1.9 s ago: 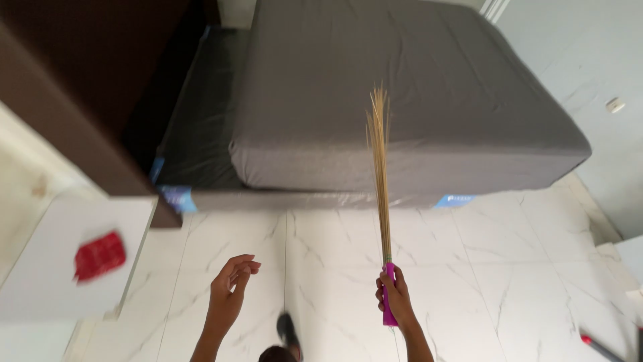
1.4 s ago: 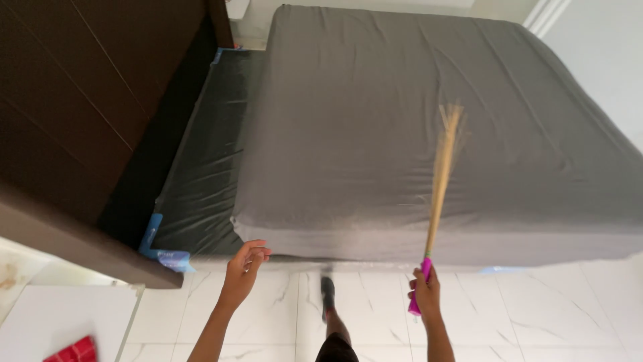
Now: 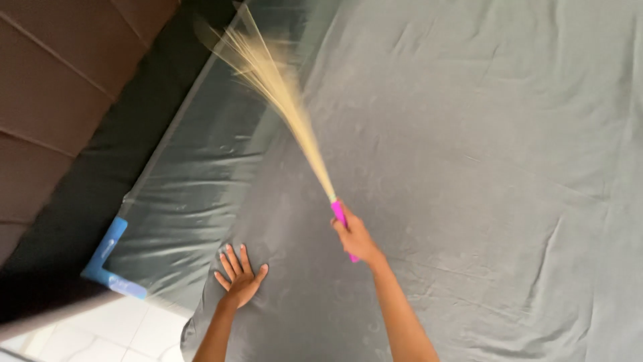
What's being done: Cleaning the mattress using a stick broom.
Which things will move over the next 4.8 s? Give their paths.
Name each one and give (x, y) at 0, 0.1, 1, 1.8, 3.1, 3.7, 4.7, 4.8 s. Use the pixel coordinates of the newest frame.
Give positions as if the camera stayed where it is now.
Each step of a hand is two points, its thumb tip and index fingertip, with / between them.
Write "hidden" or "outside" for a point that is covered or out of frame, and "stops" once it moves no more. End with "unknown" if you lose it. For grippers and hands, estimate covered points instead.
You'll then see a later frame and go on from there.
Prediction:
stick broom with pink handle: (305, 141) (328, 134) (399, 217) (196, 287) outside outside (418, 294) (450, 312)
left hand: (267, 266)/(240, 246) (269, 264)/(241, 245) (233, 299)/(220, 270) (200, 325)/(198, 312) (185, 320)/(185, 312) (268, 350)/(279, 325) (332, 339)/(352, 306) (333, 343)/(351, 308)
right hand: (337, 224)/(336, 213) (347, 224)/(347, 211) (329, 283)/(343, 275) outside outside outside outside outside

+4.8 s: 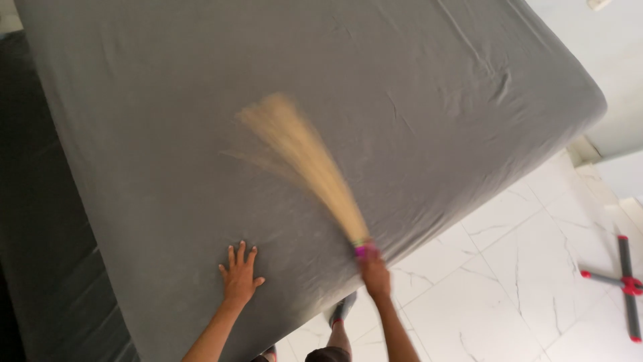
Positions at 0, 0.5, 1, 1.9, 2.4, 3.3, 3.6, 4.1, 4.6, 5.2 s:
stick broom with pink handle: (325, 183) (358, 132) (554, 186) (446, 246) (407, 178) (589, 218) (556, 125) outside (589, 92) (537, 33)
left hand: (263, 281)/(254, 247) (297, 238)/(277, 220) (307, 242)/(284, 224) (327, 265)/(330, 238) (344, 261)/(349, 236) (419, 219)/(417, 201) (430, 195)/(427, 181) (466, 156)/(464, 138) (469, 143)/(463, 130) (488, 127)/(464, 119)
right hand: (360, 257)/(370, 241) (403, 209)/(413, 190) (507, 244)/(521, 241) (418, 324)/(435, 317) (412, 297)/(433, 279) (542, 240)/(550, 237) (540, 218)/(556, 204) (600, 182)/(616, 179) (576, 133)/(583, 129) (553, 78)/(557, 71)

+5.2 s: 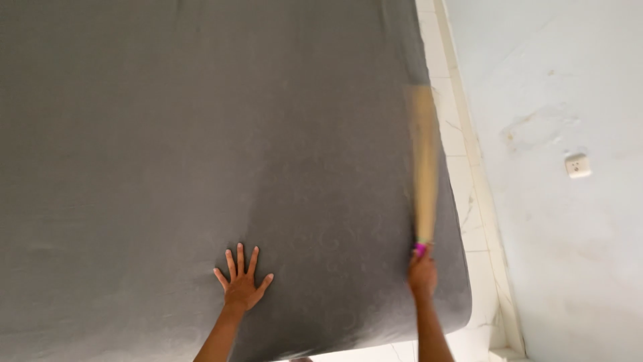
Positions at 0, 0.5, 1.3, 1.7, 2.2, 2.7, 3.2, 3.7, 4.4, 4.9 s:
stick broom with pink handle: (425, 181) (412, 162) (470, 155) (477, 205) (175, 196) (442, 155) (249, 194) (506, 361) outside outside
left hand: (272, 275)/(255, 249) (274, 277)/(256, 250) (274, 274)/(256, 248) (262, 273)/(251, 247) (225, 280)/(209, 261) (217, 277)/(205, 257) (228, 270)/(222, 246) (252, 292)/(252, 266) (286, 348)/(287, 319) (335, 345)/(339, 315)
right hand: (415, 248)/(432, 240) (410, 228)/(424, 216) (452, 246)/(464, 236) (444, 249)/(454, 247) (267, 251)/(264, 225) (419, 207)/(430, 207) (314, 276)/(321, 253) outside outside outside

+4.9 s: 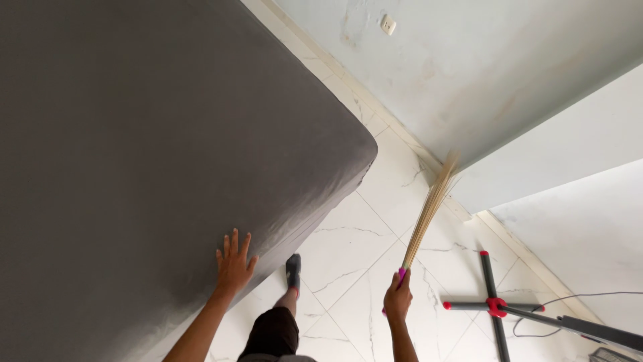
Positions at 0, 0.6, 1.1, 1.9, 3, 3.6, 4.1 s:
stick broom with pink handle: (421, 229) (361, 105) (333, 66) (272, 16) outside outside outside
left hand: (257, 256)/(247, 234) (279, 177)/(269, 157) (280, 164)/(265, 154) (323, 156)/(304, 160) (279, 52)/(270, 57) outside outside
right hand: (394, 273)/(405, 266) (367, 166)/(374, 154) (350, 109)/(352, 97) (337, 57)/(329, 45) outside outside outside

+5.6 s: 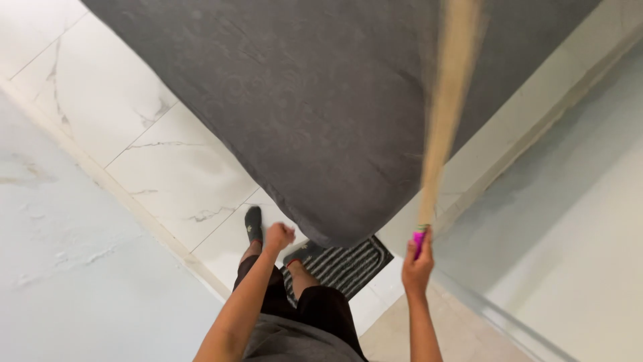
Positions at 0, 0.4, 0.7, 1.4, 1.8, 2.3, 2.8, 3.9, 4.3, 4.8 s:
stick broom with pink handle: (442, 121) (294, 172) (314, 71) outside (93, 60) outside outside (339, 203) (339, 329) (350, 342)
left hand: (294, 227)/(290, 234) (281, 233)/(281, 235) (247, 232)/(248, 232) (185, 183)/(191, 183) (163, 165)/(170, 165) (142, 106)/(149, 107) (165, 27)/(164, 6) (233, 128)/(265, 118) (254, 185)/(285, 177) (274, 228)/(296, 222)
right hand: (413, 240)/(430, 227) (345, 255)/(346, 233) (351, 198)/(355, 180) (298, 73)/(310, 56) (201, 100)/(202, 83) outside/(244, 6) (261, 12)/outside (219, 263)/(246, 272) (236, 348)/outside outside

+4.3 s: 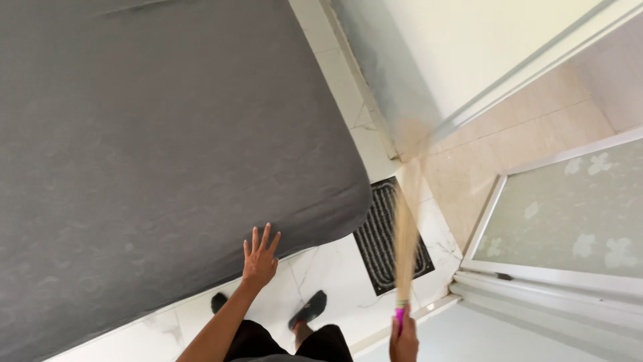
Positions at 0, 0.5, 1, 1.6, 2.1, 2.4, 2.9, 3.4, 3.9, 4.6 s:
stick broom with pink handle: (406, 229) (421, 226) (385, 150) (322, 34) outside (322, 78) (327, 5) outside (180, 40) outside
left hand: (276, 258)/(279, 232) (315, 254)/(316, 236) (345, 238)/(350, 228) (334, 162)/(327, 147) (341, 149)/(316, 140) (342, 154)/(315, 141) (327, 143)/(312, 146) (276, 90)/(262, 89) (254, 69)/(236, 70) (240, 19)/(214, 13)
right hand: (397, 314)/(413, 300) (425, 312)/(438, 296) (417, 240)/(423, 221) (375, 109)/(373, 92) (374, 65)/(367, 62) (343, 108)/(344, 120) (363, 61)/(358, 72) (320, 9)/outside (255, 11)/(240, 5) outside

